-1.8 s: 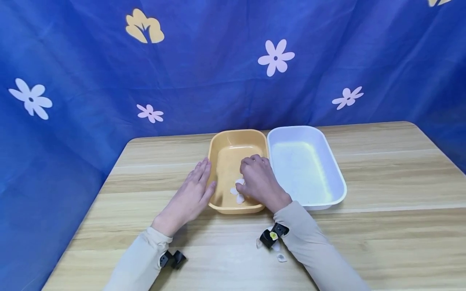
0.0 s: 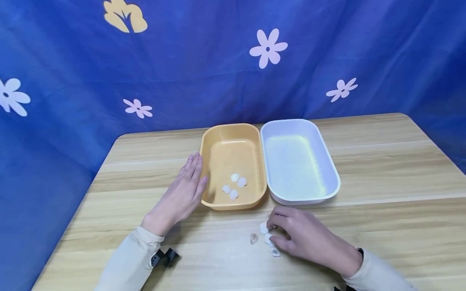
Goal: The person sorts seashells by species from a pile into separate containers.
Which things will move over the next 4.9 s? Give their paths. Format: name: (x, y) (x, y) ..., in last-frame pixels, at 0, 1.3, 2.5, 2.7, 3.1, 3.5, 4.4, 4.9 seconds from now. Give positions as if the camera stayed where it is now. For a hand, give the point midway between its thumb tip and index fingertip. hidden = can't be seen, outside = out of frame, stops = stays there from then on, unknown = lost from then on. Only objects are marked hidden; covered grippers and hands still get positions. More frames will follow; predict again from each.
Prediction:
white seashell: (269, 238) (271, 243) (274, 238) (274, 237) (275, 237) (276, 227) (254, 181) (251, 171)
right hand: (258, 236) (260, 247) (264, 240) (264, 241) (265, 240) (265, 229) (244, 182) (241, 173)

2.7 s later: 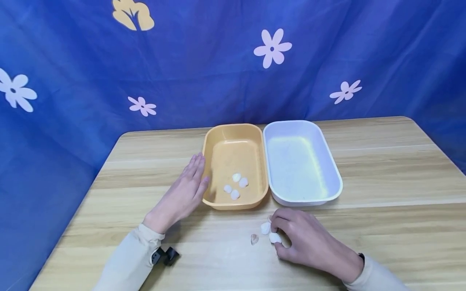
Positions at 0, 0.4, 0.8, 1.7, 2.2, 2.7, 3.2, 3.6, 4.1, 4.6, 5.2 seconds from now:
white seashell: (275, 238) (275, 237) (277, 227) (256, 180) (253, 170) (248, 168) (247, 165) (243, 166) (243, 169) (247, 171) (251, 173)
right hand: (264, 241) (265, 240) (266, 229) (246, 180) (243, 171) (238, 168) (236, 165) (233, 166) (233, 170) (235, 169) (246, 189)

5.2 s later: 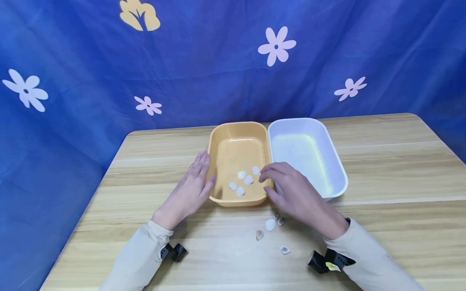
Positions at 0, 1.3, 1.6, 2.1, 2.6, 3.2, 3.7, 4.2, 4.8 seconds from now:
white seashell: (270, 224) (270, 224) (271, 226) (271, 228) (271, 230) (267, 234) (268, 236) stops
right hand: (251, 186) (259, 229) (260, 228) (259, 231) (261, 231) (256, 240) stops

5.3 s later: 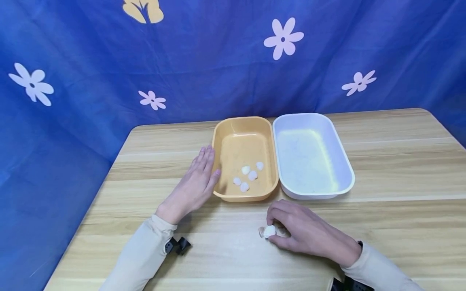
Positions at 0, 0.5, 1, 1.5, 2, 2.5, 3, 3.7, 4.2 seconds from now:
white seashell: (269, 232) (270, 228) (269, 214) (256, 189) (255, 175) (241, 162) (236, 165) (228, 168) (223, 173)
right hand: (258, 235) (258, 232) (257, 217) (244, 190) (243, 176) (229, 162) (224, 167) (216, 169) (212, 172)

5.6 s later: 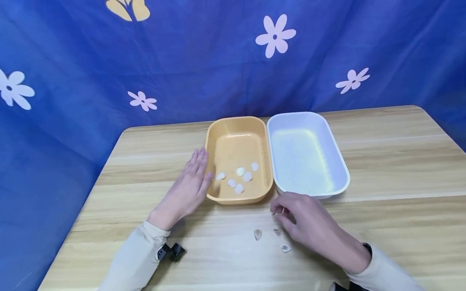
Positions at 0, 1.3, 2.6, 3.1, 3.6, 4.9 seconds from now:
small brown seashell: (277, 210) (285, 228) (288, 222) (299, 193) (306, 175) (303, 174)
right hand: (262, 215) (272, 230) (275, 224) (288, 194) (296, 176) (293, 184)

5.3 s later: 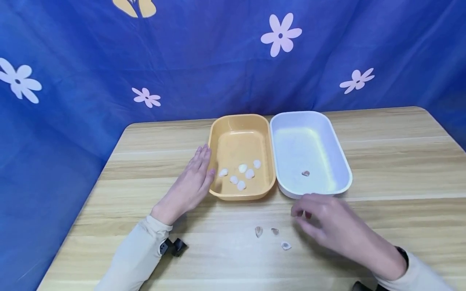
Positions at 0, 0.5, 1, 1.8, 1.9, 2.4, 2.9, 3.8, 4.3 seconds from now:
grey-and-white seashell: (286, 246) (286, 246) (286, 246) (286, 238) (286, 238) (287, 232) (293, 226) (311, 179) (303, 169)
right hand: (281, 220) (274, 252) (273, 249) (274, 242) (274, 241) (275, 235) (279, 229) (298, 183) (289, 171)

